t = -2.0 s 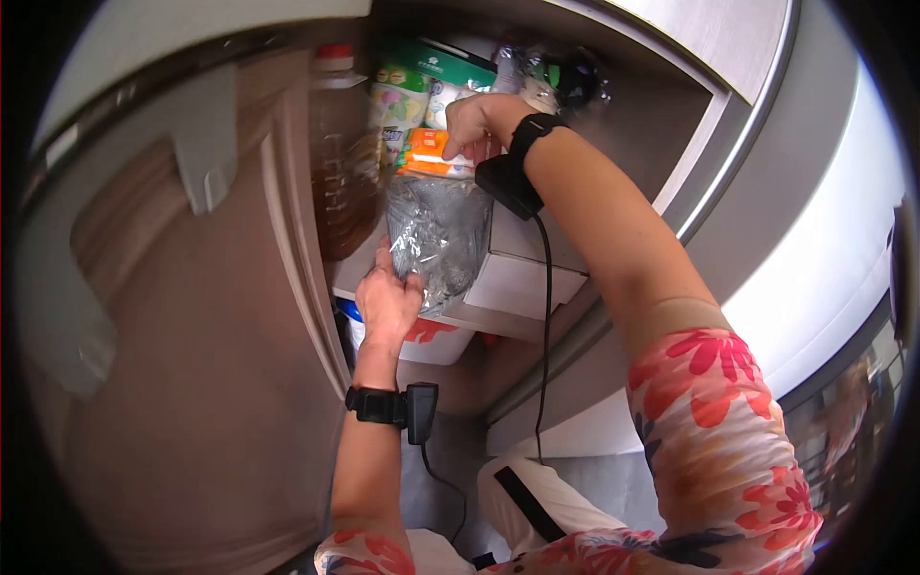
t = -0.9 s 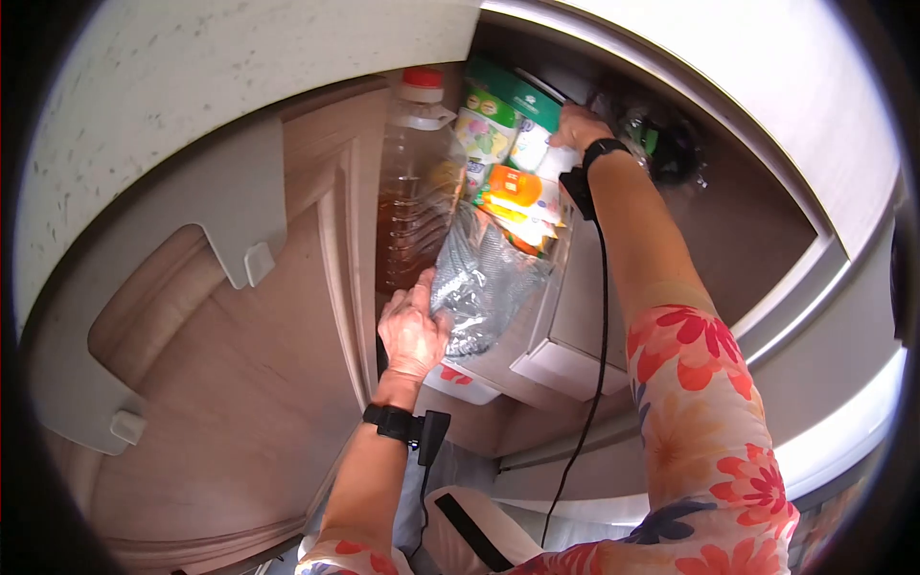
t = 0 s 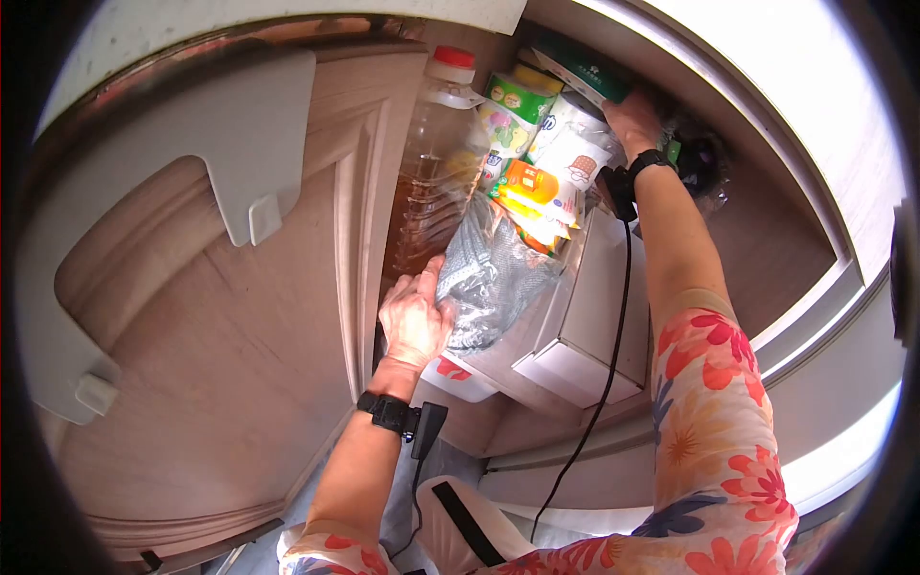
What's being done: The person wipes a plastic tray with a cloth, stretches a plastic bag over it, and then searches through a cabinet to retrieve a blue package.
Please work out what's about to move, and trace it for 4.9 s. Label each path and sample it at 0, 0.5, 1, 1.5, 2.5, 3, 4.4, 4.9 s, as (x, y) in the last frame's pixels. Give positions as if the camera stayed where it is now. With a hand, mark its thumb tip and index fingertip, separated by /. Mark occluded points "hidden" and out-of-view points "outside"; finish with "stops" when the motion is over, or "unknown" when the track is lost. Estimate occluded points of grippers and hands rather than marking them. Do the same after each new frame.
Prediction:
clear plastic bag of gray cloths: (492, 276) (492, 276) (492, 276) (492, 276) (492, 276) (492, 276) (518, 280) (589, 162)
dark green box: (578, 69) (587, 80) (589, 82) (558, 89) (533, 119) stops
left hand: (444, 303)/(439, 257) (441, 301)/(441, 259) (443, 303)/(438, 259) (439, 302)/(438, 257) (439, 302)/(440, 258) (440, 301)/(439, 258) (490, 272)/(464, 247) (474, 319)/(487, 289)
right hand: (608, 99)/(630, 90) (622, 116)/(633, 105) (622, 110)/(627, 104) (587, 95)/(586, 88) (537, 88)/(528, 69) (526, 107)/(524, 88) (511, 274)/(507, 254) (609, 146)/(593, 111)

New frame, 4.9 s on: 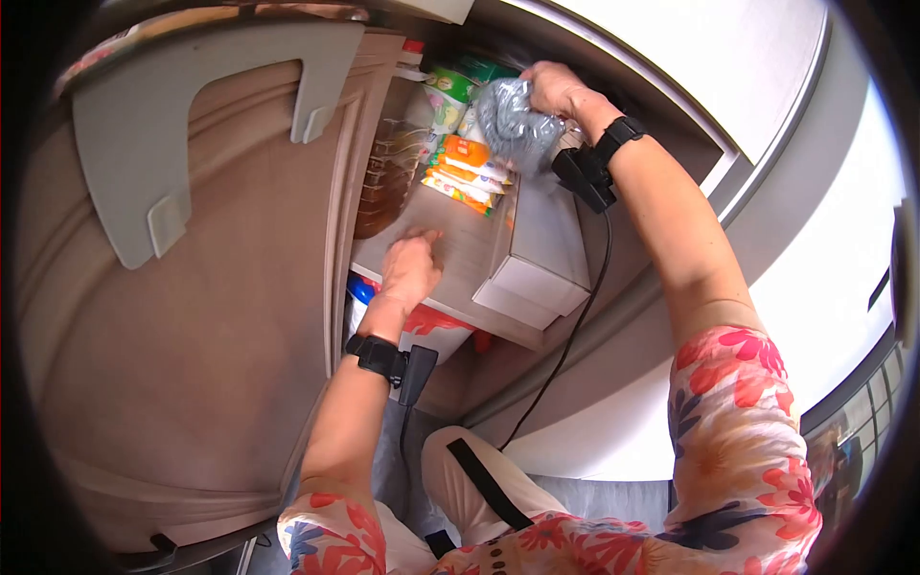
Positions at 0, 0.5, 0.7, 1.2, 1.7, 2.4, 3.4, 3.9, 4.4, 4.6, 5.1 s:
clear plastic bag of gray cloths: (515, 122) (504, 67) (499, 66) (501, 61) (498, 51) (510, 64) stops
right hand: (530, 105)/(515, 81) (518, 59)/(513, 54) (514, 56)/(514, 48) (512, 69)/(517, 60) (501, 76)/(502, 51) (535, 74)/(539, 61) (538, 107)/(544, 94) (573, 126)/(570, 113) (571, 114)/(571, 106) (573, 120)/(568, 111) (563, 105)/(565, 95)

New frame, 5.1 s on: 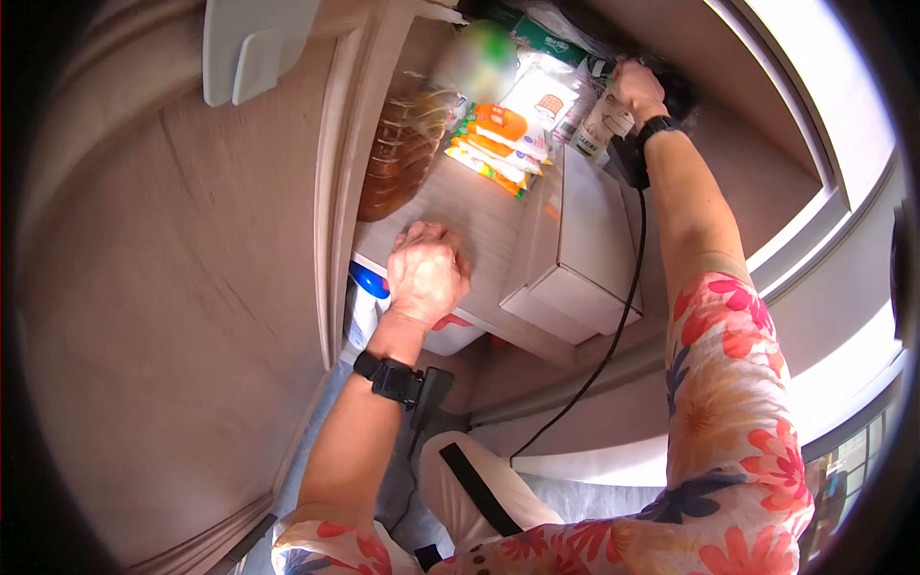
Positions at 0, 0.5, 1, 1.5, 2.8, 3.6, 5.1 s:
white plastic container with red rim: (450, 333) (450, 333) (450, 333) (450, 333) (421, 324) (439, 332) (378, 493)
left hand: (454, 258)/(457, 242) (456, 261)/(460, 247) (451, 262)/(459, 251) (461, 305)/(478, 302) (461, 320)/(455, 303) (440, 300)/(428, 311) (323, 495)/(322, 483)
right hand: (619, 81)/(621, 71) (452, 157)/(454, 155) (421, 410)/(434, 396) (437, 436)/(439, 425) (435, 447)/(420, 439) (431, 462)/(416, 457) (433, 508)/(424, 502)

